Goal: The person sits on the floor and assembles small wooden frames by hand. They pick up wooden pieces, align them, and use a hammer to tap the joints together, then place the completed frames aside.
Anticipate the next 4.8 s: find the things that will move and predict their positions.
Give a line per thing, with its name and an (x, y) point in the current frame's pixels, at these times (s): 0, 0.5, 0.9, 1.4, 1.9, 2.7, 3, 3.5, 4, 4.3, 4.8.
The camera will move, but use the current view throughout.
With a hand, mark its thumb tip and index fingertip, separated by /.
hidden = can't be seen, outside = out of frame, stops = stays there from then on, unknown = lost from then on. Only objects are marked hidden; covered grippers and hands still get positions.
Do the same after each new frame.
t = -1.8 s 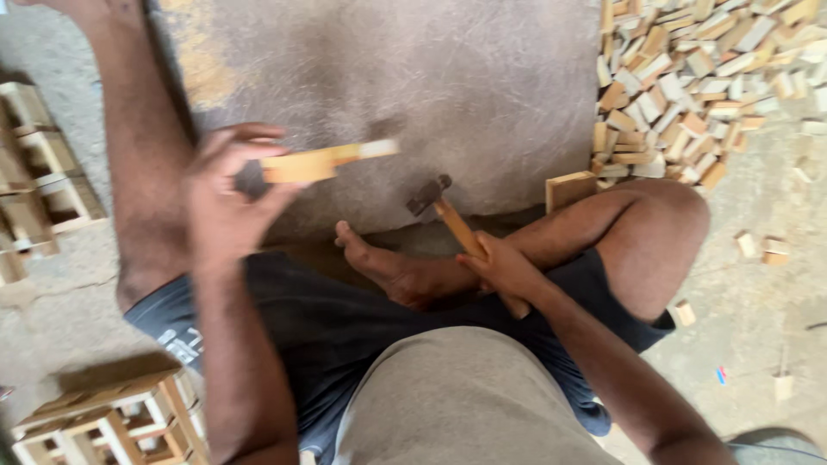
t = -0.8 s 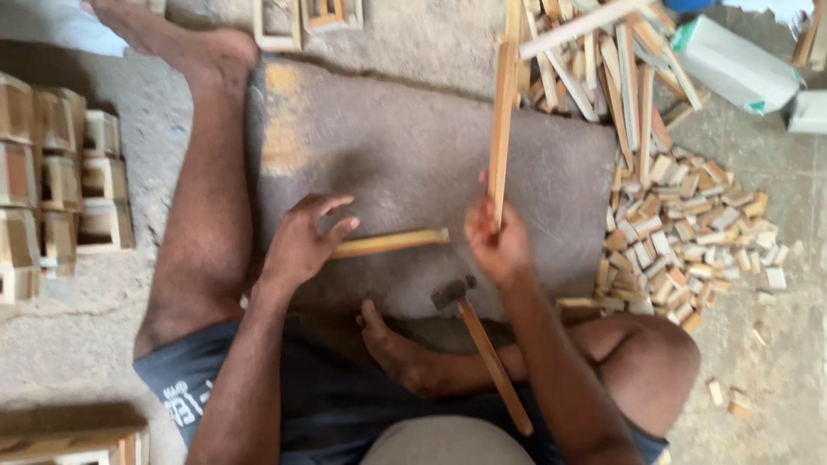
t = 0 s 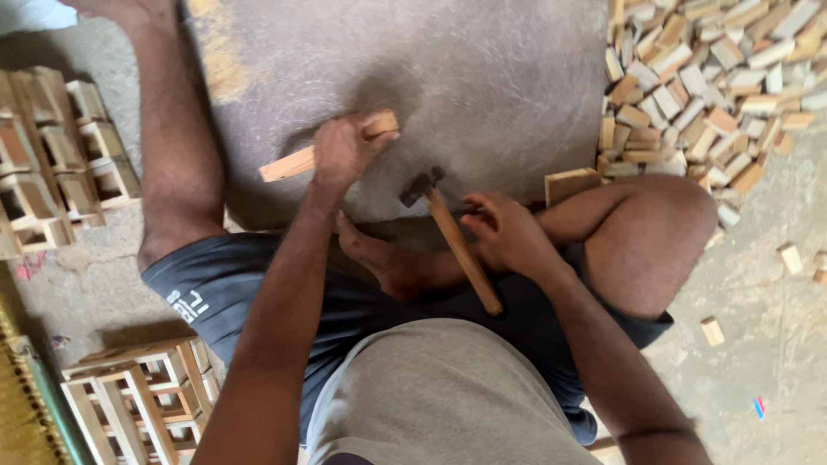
hammer with wooden handle: (452, 238) (445, 231) (474, 165) (470, 144) (456, 171) (442, 166) (441, 157) (458, 139) (452, 202) (456, 194) (456, 194)
yellowish wooden frame piece with end blocks: hidden hidden hidden (317, 113) (321, 150) (342, 156) (343, 152) (330, 154) (42, 360) (139, 437) (143, 436)
orange-brown wooden strip: (328, 147) (330, 149) (330, 146) (324, 98) (318, 141) (331, 150) (332, 147) (323, 144) (42, 347) (151, 429) hidden
left hand: (395, 138)/(379, 114) (393, 136)/(383, 113) (396, 136)/(378, 94) (333, 106)/(340, 83) (369, 151)/(351, 109) (397, 147)/(384, 128) (394, 144)/(386, 126) (381, 151)/(382, 114) (49, 344)/(23, 347) (140, 415)/(135, 412) (143, 390)/(78, 407)
right hand: (466, 220)/(467, 200) (446, 251)/(465, 232) (468, 214)/(485, 183) (462, 201)/(471, 192) (449, 197)/(461, 208) (448, 201)/(449, 203) (457, 200)/(463, 193) (475, 189)/(488, 169) (399, 259)/(387, 234) outside outside

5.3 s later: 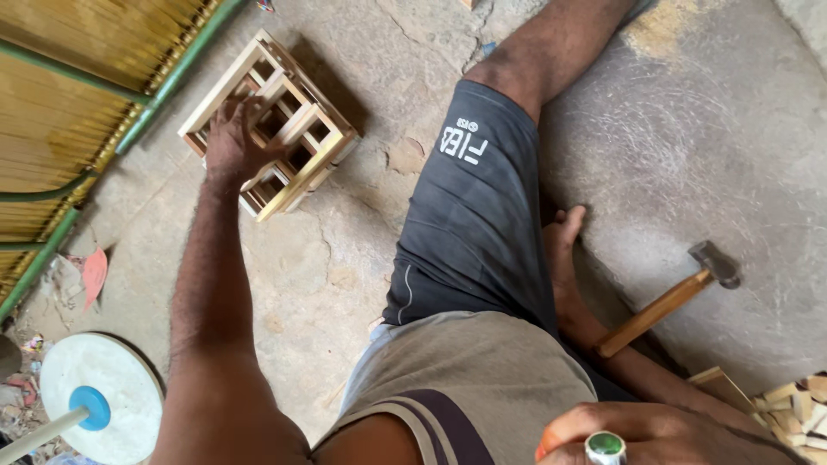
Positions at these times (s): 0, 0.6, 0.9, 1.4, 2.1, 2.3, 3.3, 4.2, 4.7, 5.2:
pale wooden strip: hidden hidden hidden hidden hidden outside (822, 183) (680, 166) (595, 136) (585, 138)
left hand: (288, 155)/(256, 99) (388, 104)/(370, 54) (640, 142)/(642, 113) (618, 195)/(635, 176) (639, 179)/(649, 162) (647, 182)/(656, 164) (646, 184)/(647, 170) (685, 161)/(710, 150) (608, 73)/(617, 111) (603, 78)/(607, 113)
right hand: outside outside/(583, 447) (597, 325)/(606, 319) outside outside outside (779, 229)/(776, 217) (630, 235)/(654, 229) (737, 335)/(736, 325) (765, 390)/(789, 386)

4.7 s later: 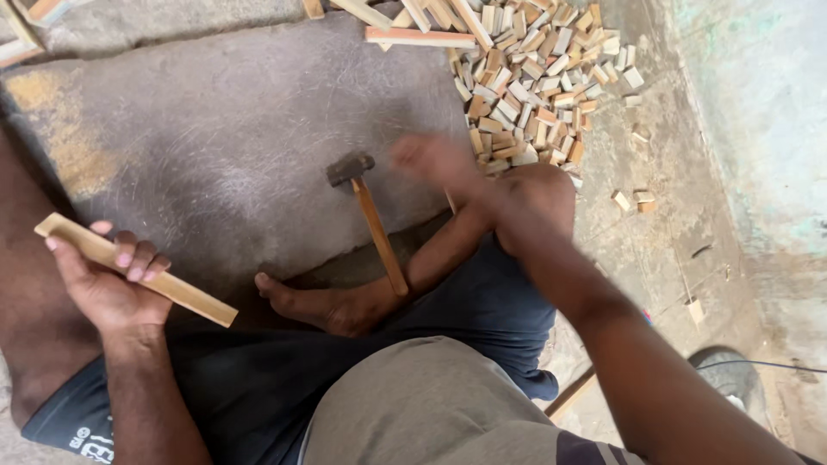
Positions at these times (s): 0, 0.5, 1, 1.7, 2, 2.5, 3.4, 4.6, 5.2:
hammer with wooden handle: (373, 226) (373, 226) (373, 226) (373, 226) (373, 226) (373, 226) (373, 226) (357, 199) (388, 257)
pale wooden strip: (136, 270) (144, 267) (138, 262) (147, 255) (146, 258) (185, 227) (214, 237) (211, 239) (230, 229)
small brown wooden block: hidden (478, 117) (432, 139) (297, 218) (261, 217) (290, 201) (277, 205) (274, 209) (152, 233)
left hand: (45, 254)/(107, 247) (58, 248)/(117, 242) (47, 233)/(95, 212) (47, 229)/(56, 194) (59, 223)/(57, 197) (246, 198)/(230, 173) (284, 214)/(274, 195) (271, 210)/(250, 196) (163, 247)/(132, 244)
right hand: (407, 167)/(401, 159) (478, 128)/(480, 108) (440, 139)/(439, 135) (297, 228)/(287, 199) (265, 232)/(252, 196) (285, 215)/(281, 196) (331, 211)/(339, 167) (375, 232)/(384, 223) (485, 150)/(491, 133)

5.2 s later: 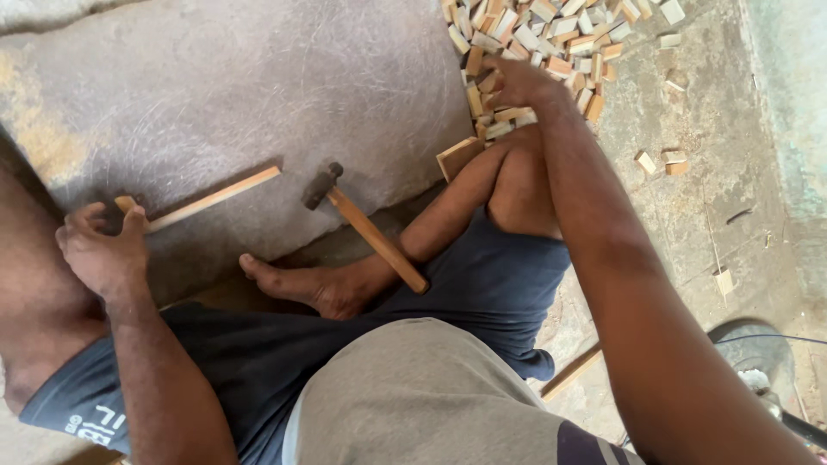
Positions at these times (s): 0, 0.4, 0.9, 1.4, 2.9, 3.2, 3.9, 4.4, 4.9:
hammer with wooden handle: (367, 232) (367, 232) (367, 232) (367, 232) (361, 211) (378, 169) (372, 235) stops
pale wooden strip: (209, 200) (207, 203) (207, 185) (98, 204) (176, 206) (168, 203) (214, 169) (200, 179) (200, 188)
small brown wooden block: (127, 207) (135, 220) (118, 206) (167, 236) hidden hidden (274, 143) (261, 142) (255, 157)
small yellowish wooden block: hidden (478, 103) (334, 152) (254, 152) (243, 176) (239, 172) (141, 195) (126, 216) (126, 220)
white and orange wooden strip: hidden hidden hidden hidden hidden hidden hidden outside (400, 53)
left hand: (139, 220)/(106, 219) (125, 210)/(85, 196) (229, 175)/(223, 155) (8, 177)/(28, 162) (250, 180)/(236, 160) (247, 182)/(229, 163) (175, 203)/(144, 183) (143, 221)/(135, 197) (111, 208)/(94, 187)
right hand: (480, 111)/(487, 91) (474, 111)/(476, 80) (352, 145)/(343, 125) (270, 135)/(271, 145) (342, 212)/(355, 194) (337, 218)/(339, 179) (398, 210)/(397, 187) (452, 3)/outside (426, 56)/(404, 80)

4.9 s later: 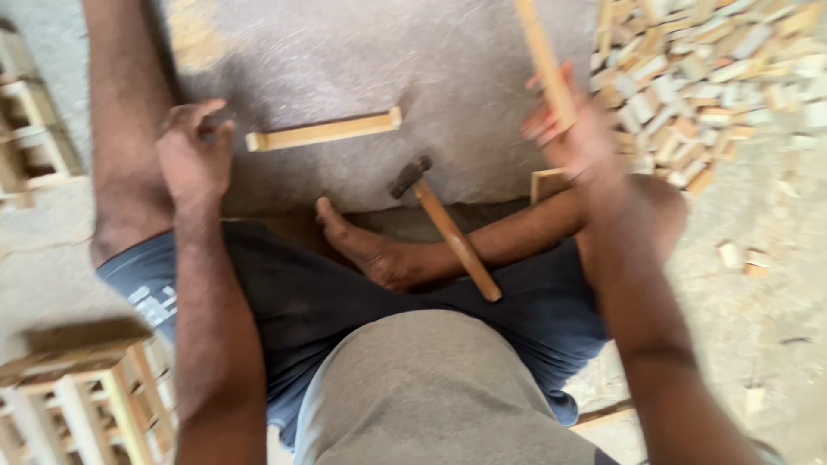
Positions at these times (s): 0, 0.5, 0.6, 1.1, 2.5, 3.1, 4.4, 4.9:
hammer with wooden handle: (447, 229) (447, 229) (447, 229) (447, 229) (447, 229) (447, 229) (440, 219) (432, 206)
pale wooden strip: (324, 132) (324, 132) (324, 132) (324, 132) (324, 132) (324, 132) (297, 138) (301, 137)
white and orange wooden strip: (544, 58) (358, 151) (348, 150) (114, 173) (291, 137) (325, 143) (302, 132) (307, 130)
left hand: (230, 126)/(223, 102) (293, 126)/(302, 100) (282, 121)/(298, 101) outside/(39, 120) (172, 105)/(239, 86) (311, 120)/(330, 109) (372, 135)/(367, 107) (374, 134)/(368, 109)
right hand: (570, 68)/(537, 86) (400, 187)/(409, 168) (398, 192)/(405, 174) (401, 146)/(414, 110) (371, 179)/(375, 159) (412, 187)/(423, 140) (429, 200)/(436, 171) (422, 209)/(425, 192)

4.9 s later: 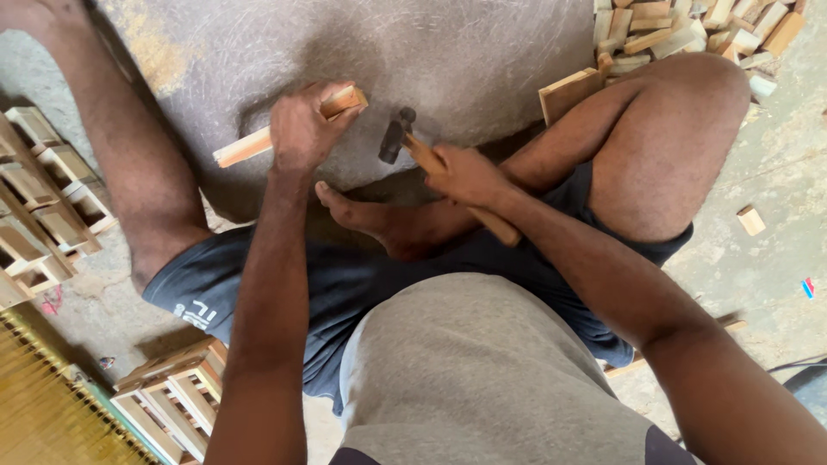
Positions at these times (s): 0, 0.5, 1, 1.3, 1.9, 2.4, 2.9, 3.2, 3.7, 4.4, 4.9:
hammer with wooden handle: (441, 174) (417, 129) (464, 133) (446, 112) (427, 112) (399, 111) (463, 79) (445, 157) (431, 182) stops
pale wooden strip: (292, 133) (296, 137) (283, 132) (289, 137) (296, 135) (288, 147) (288, 131) (269, 136) (160, 292) outside hidden
white and orange wooden strip: (289, 127) (293, 132) (280, 124) (286, 131) (295, 129) (285, 142) (285, 126) (263, 131) (153, 295) outside hidden
left hand: (359, 113)/(346, 87) (370, 118)/(337, 51) (198, 124)/(181, 104) (355, 127)/(343, 91) (365, 112)/(350, 93) (363, 111)/(345, 86) (356, 115)/(345, 79) (350, 103)/(343, 89) (176, 302)/(137, 261) (142, 425)/outside (285, 176)/(255, 129)
right hand: (426, 182)/(431, 160) (432, 161)/(435, 136) (445, 146)/(462, 153) (430, 134)/(443, 141) (423, 151)/(435, 135) (426, 143)/(428, 109) (455, 130)/(467, 116) (431, 158)/(443, 115) (296, 313)/(272, 273) (378, 188)/(383, 182) (398, 268)/(399, 263)

